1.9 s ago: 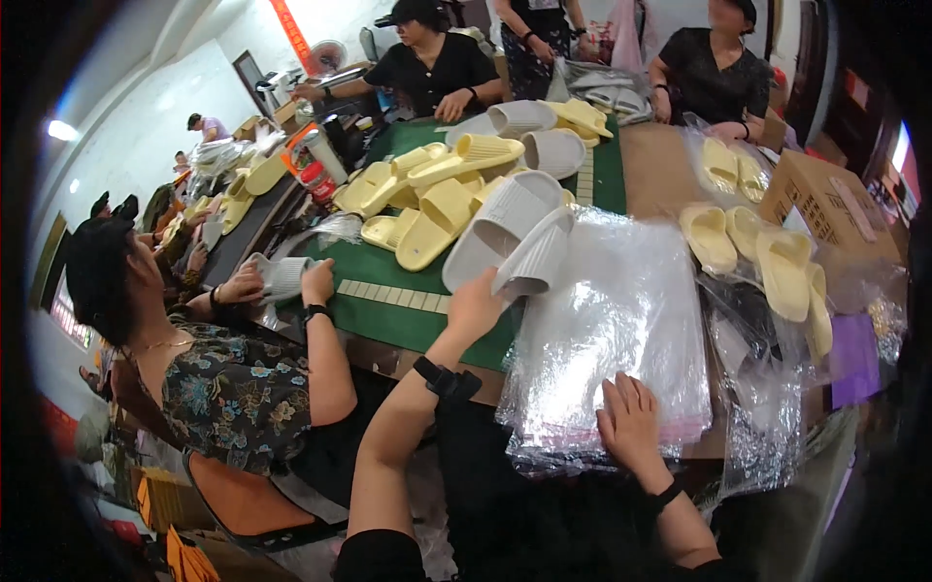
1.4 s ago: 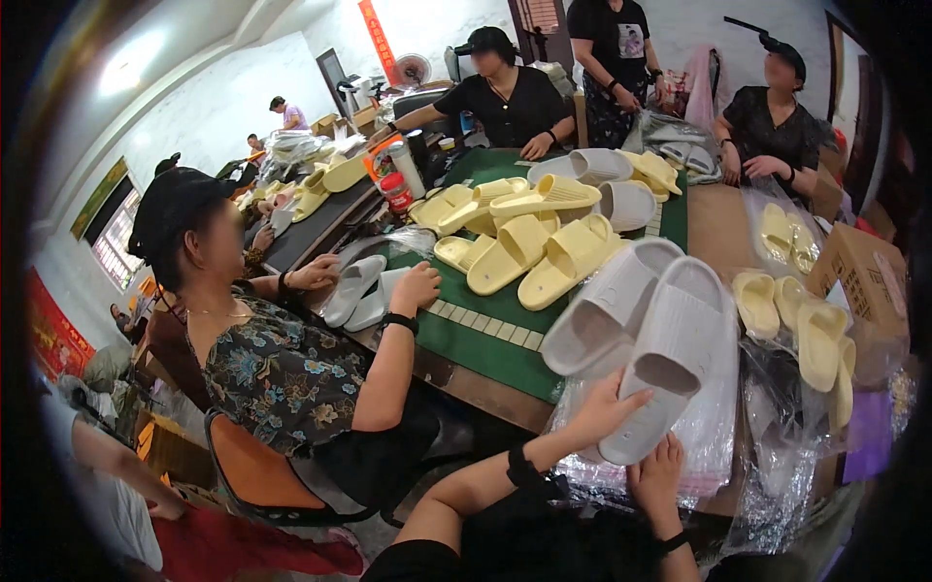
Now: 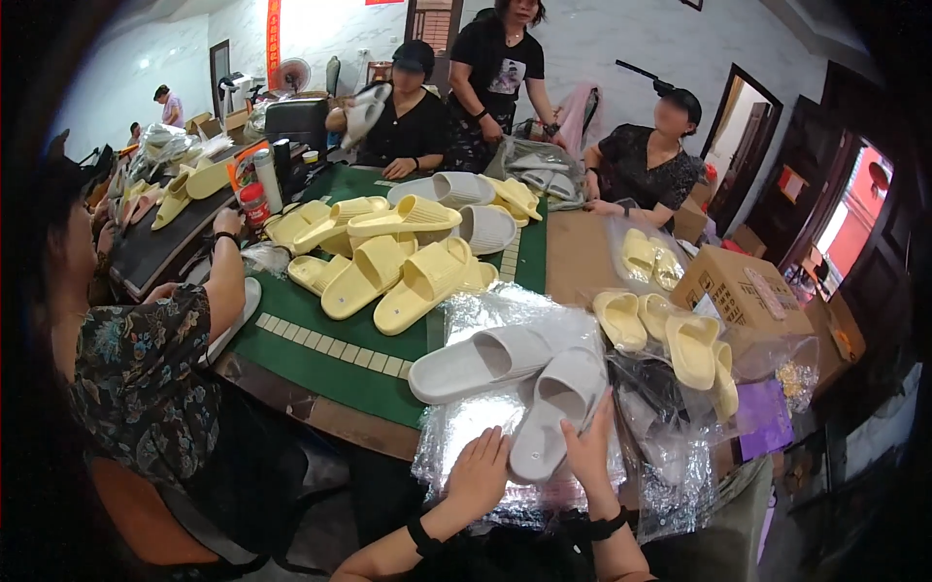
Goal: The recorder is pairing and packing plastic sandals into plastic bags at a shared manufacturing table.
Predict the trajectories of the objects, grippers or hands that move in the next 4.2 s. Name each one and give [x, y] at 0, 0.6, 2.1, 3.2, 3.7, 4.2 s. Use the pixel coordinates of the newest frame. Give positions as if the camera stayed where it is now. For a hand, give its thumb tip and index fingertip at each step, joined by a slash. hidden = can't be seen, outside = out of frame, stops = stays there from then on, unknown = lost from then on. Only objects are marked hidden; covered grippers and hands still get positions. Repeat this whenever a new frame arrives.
light gray slide sandal: [558, 412] [564, 382] [534, 446] [556, 427] [586, 430] [582, 417]
light gray slide sandal: [481, 364] [470, 364] [518, 511] [531, 486] [522, 492] [524, 448]
clear plastic bag: hidden [517, 406] [509, 376] [499, 373] [505, 389] [516, 396]
left hand: [499, 465]/[505, 439] [507, 467]/[510, 439] [506, 454]/[511, 436] [504, 401]/[505, 385] [522, 428]/[525, 396] [556, 491]/[582, 465]
right hand: [569, 420]/[597, 394] [487, 386]/[502, 351] [573, 532]/[559, 503] [577, 503]/[575, 472] [575, 504]/[579, 477] [558, 485]/[568, 468]

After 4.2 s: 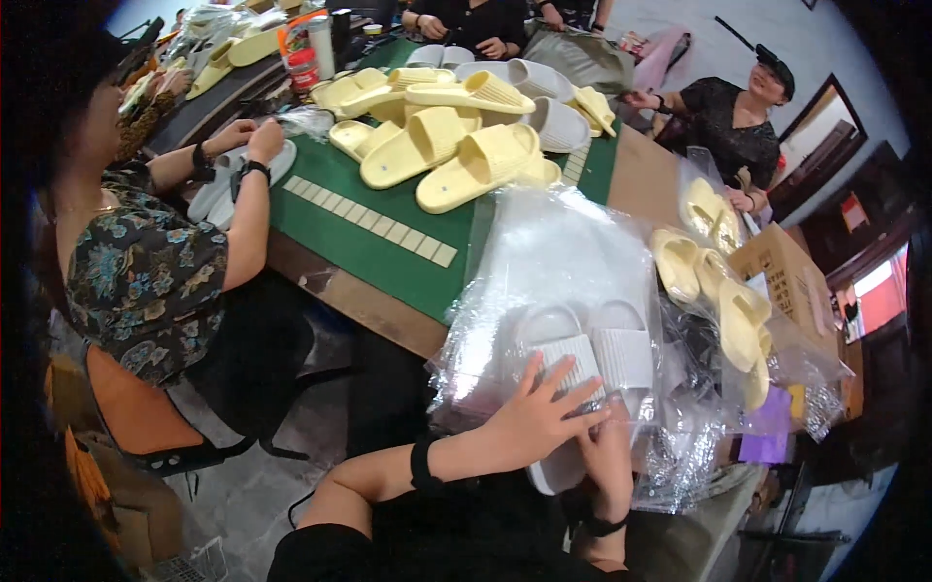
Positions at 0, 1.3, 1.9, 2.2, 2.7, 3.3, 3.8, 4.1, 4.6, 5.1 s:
light gray slide sandal: [622, 356] [597, 293] [603, 298] [603, 298] [603, 298] [611, 323] [621, 357] [652, 323] [750, 338] hidden
light gray slide sandal: [561, 375] [548, 292] [564, 279] [564, 279] [564, 279] [572, 307] [573, 341] [596, 303] [739, 294] [760, 478]
clear plastic bag: [561, 313] [559, 311] [567, 315] [566, 313] [569, 316] [573, 339] [586, 362] [615, 335] [733, 334] [717, 469]
left hand: [572, 430]/[608, 410] [527, 368]/[529, 338] [529, 377]/[542, 352] [532, 377]/[546, 356] [521, 376]/[537, 358] [550, 423]/[563, 404] [524, 398]/[534, 365] [530, 392]/[542, 377] [530, 391]/[543, 377] [589, 482]/[619, 462]
right hand: [573, 422]/[587, 407] [580, 379]/[605, 356] [533, 402]/[537, 392] [518, 400]/[532, 377] [512, 424]/[513, 415] [598, 400]/[551, 391] [598, 409]/[563, 413] [627, 410]/[623, 391] [712, 340]/[701, 332] [716, 561]/[730, 527]

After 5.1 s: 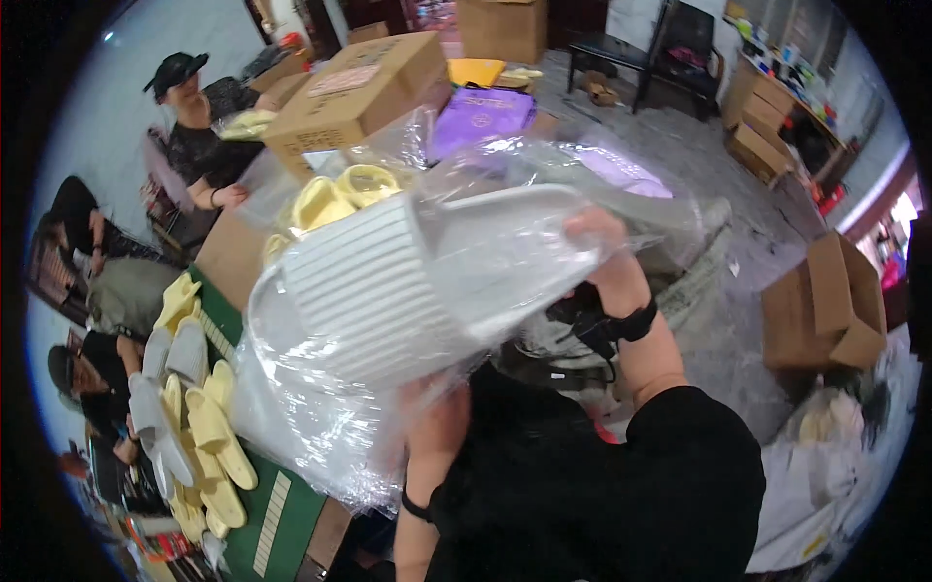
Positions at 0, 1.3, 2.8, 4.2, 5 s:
bagged yellow sandals: [342, 201] [333, 216] [632, 258] [565, 320] [565, 320]
bagged black and white sandals: [367, 285] [367, 285] [367, 285] [376, 246] [601, 231]
gray-green woven sack: [670, 276] [596, 246] [604, 273] [605, 255] [595, 312]
left hand: [471, 386]/[454, 353] [549, 379]/[547, 371] [570, 377]/[586, 369] [551, 377]/[552, 377] [549, 375]/[562, 363]
right hand: [597, 244]/[556, 220] [348, 266]/[315, 228] [693, 189]/[694, 203] [451, 286]/[407, 240] [691, 240]/[678, 206]

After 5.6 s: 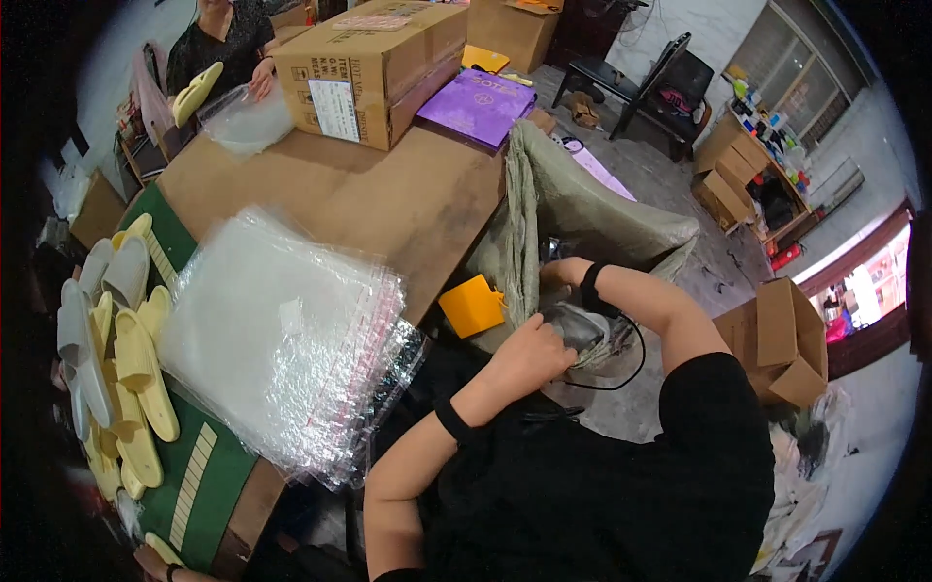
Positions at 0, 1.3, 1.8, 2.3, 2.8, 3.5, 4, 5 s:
bagged black and white sandals: [572, 323] [470, 352] [470, 352] [470, 352] [470, 352] hidden hidden hidden
gray-green woven sack: [582, 240] [476, 278] stops
stack of clear plastic bags: [288, 342] [288, 342] [288, 342] [288, 342] [288, 342] [253, 410] [246, 405] [237, 382]
left hand: [557, 358]/[557, 360] outside outside outside outside [265, 510]/[241, 498] [236, 489]/[231, 502] [234, 449]/[223, 439]
right hand: [542, 288]/[528, 275] [336, 440]/[327, 433] [300, 457]/[276, 434] [303, 475]/[273, 451] [326, 488]/[290, 446] [319, 455]/[289, 459] [331, 449]/[299, 462] [314, 450]/[279, 436]

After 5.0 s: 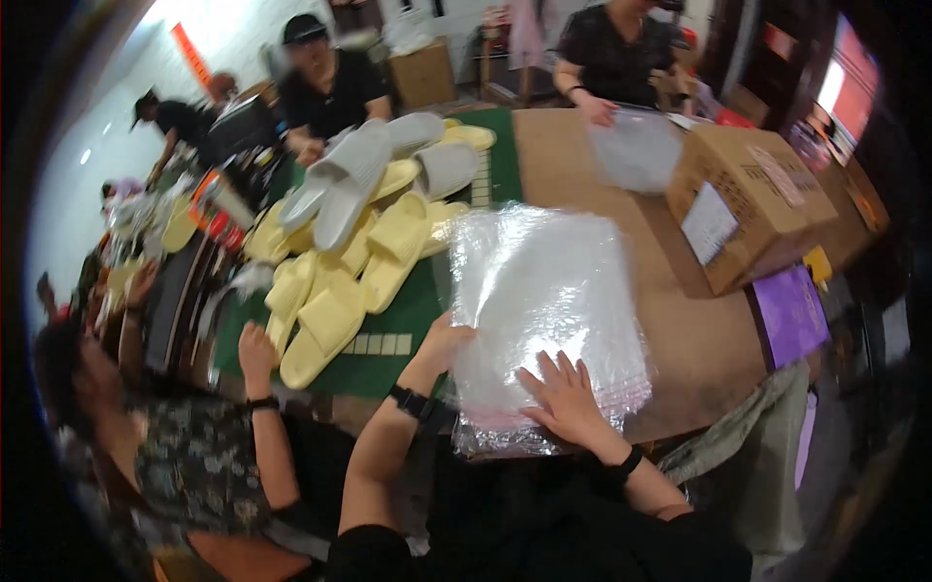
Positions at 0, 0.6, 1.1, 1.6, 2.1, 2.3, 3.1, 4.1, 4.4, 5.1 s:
stack of clear plastic bags: [546, 320] [503, 321] stops
yellow slide sandal: [323, 335] [330, 320] [332, 321] [417, 324] [577, 291] [598, 302] [600, 293] [546, 295] [548, 275] [552, 359]
yellow slide sandal: [288, 298] [288, 298] [292, 296] [348, 294] [515, 302] [541, 315] [546, 315] [520, 336] [545, 326] [582, 422]
clear plastic bag: hidden hidden hidden hidden hidden [541, 314] [547, 314] [487, 297] [482, 301] [503, 302]
left hand: [476, 332]/[477, 313] [314, 325]/[290, 313] [311, 307]/[311, 293] [367, 309]/[368, 286] [542, 290]/[528, 265] [540, 342]/[528, 304] [499, 317]/[501, 315] [500, 388]/[497, 364] [519, 407]/[517, 369] [496, 392]/[494, 351]
right hand: [523, 415]/[519, 378] [530, 409]/[530, 372] [534, 410]/[534, 371] [531, 406]/[532, 367] [519, 410]/[526, 379] [522, 412]/[525, 375] [555, 322]/[566, 301] [543, 322]/[541, 298] [563, 323]/[559, 296] [632, 430]/[598, 400]

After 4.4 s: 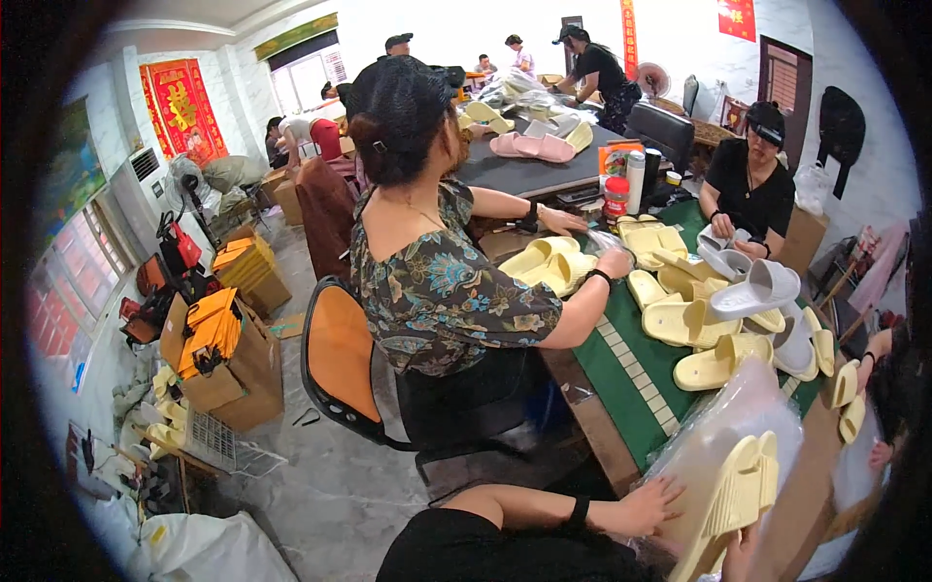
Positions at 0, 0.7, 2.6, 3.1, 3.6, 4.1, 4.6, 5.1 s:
yellow slide sandal: [760, 480] [715, 529] [765, 496] [751, 493] [751, 493] [763, 505] [817, 507] [829, 498]
yellow slide sandal: [724, 506] [685, 580] [744, 458] [740, 460] [740, 460] [749, 472] [799, 495] [809, 500]
clear plastic bag: [724, 451] [732, 465] [751, 480] [745, 480] [749, 485] [761, 498] [803, 508] [810, 510]
left hand: [651, 532]/[682, 511] [657, 508]/[689, 486] [688, 528]/[714, 530] [667, 500]/[699, 478] [664, 495]/[697, 480] [675, 526]/[706, 512] [671, 506]/[689, 492] [704, 446]/[712, 442]
right hand: [730, 517]/[745, 499] outside/[697, 579] [736, 481]/[748, 479] [677, 517]/[683, 520] [657, 517]/[658, 517] [699, 520]/[676, 506] [792, 532]/[795, 518] [667, 513]/[693, 491]

